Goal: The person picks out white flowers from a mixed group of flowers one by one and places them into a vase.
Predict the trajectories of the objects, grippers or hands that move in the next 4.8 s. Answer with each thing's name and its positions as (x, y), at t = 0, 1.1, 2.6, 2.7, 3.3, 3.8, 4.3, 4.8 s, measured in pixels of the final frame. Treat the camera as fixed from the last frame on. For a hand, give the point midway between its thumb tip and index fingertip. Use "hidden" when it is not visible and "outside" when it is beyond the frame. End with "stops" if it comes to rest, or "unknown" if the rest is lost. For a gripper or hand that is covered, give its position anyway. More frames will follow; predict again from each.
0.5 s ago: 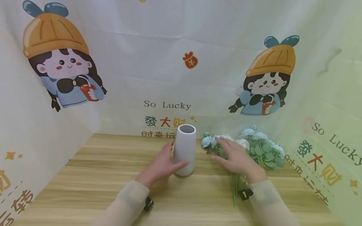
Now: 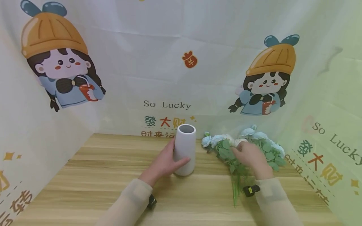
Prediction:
short white rose: (240, 151) (242, 155) (233, 159) (233, 159) (229, 153) (226, 142) (224, 136) (223, 130)
right hand: (227, 149) (230, 162) (221, 168) (221, 169) (220, 162) (220, 151) (220, 142) (219, 137)

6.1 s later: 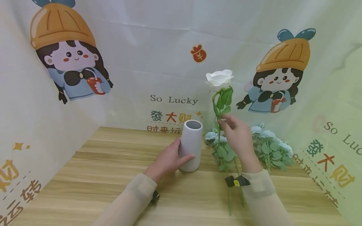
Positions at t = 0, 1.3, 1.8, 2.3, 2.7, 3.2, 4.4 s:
short white rose: (220, 107) (234, 111) (218, 114) (210, 114) (209, 118) (206, 115) (188, 116)
right hand: (213, 118) (211, 115) (199, 122) (195, 124) (195, 123) (198, 119) (185, 128)

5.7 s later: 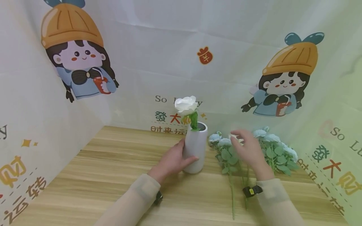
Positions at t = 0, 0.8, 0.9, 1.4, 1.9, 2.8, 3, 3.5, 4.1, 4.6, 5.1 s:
long-stemmed white rose: (239, 149) (240, 152) (240, 152) (240, 152) (241, 150) (240, 142) (242, 137) (243, 126) (242, 119) (241, 114) (246, 104)
right hand: (223, 133) (235, 160) (235, 161) (234, 164) (234, 162) (233, 153) (234, 149) (234, 138) (232, 132) (231, 129) (232, 120)

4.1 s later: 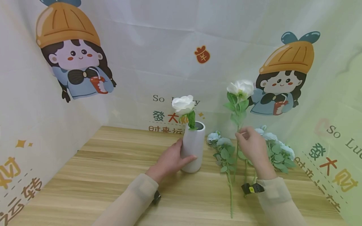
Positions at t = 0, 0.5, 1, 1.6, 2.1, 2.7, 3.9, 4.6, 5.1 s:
long-stemmed white rose: (239, 117) (238, 113) (242, 102) (246, 93) (267, 97) (240, 94) (223, 88) (191, 98) (194, 99)
right hand: (230, 131) (228, 128) (230, 119) (224, 113) (227, 112) (213, 115) (204, 114) (195, 123) (198, 124)

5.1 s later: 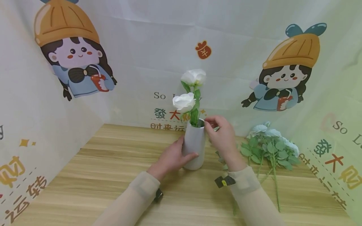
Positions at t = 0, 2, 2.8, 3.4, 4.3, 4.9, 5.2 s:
pale blue flower sprig: (271, 148) (270, 146) (264, 136) (236, 135) (227, 138) (225, 146) (224, 148)
right hand: (199, 122) (266, 151) (256, 142) (231, 140) (221, 141) (220, 146) (221, 146)

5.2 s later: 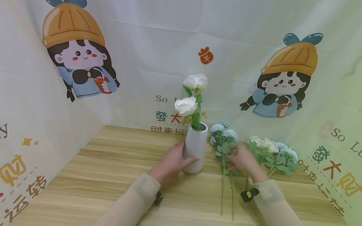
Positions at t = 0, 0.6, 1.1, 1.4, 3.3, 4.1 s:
white rose with slender stem: (253, 151) (253, 151) (251, 152) (250, 153) (252, 143) (253, 128)
right hand: (221, 149) (228, 149) (239, 157) (240, 158) (239, 148) (241, 145)

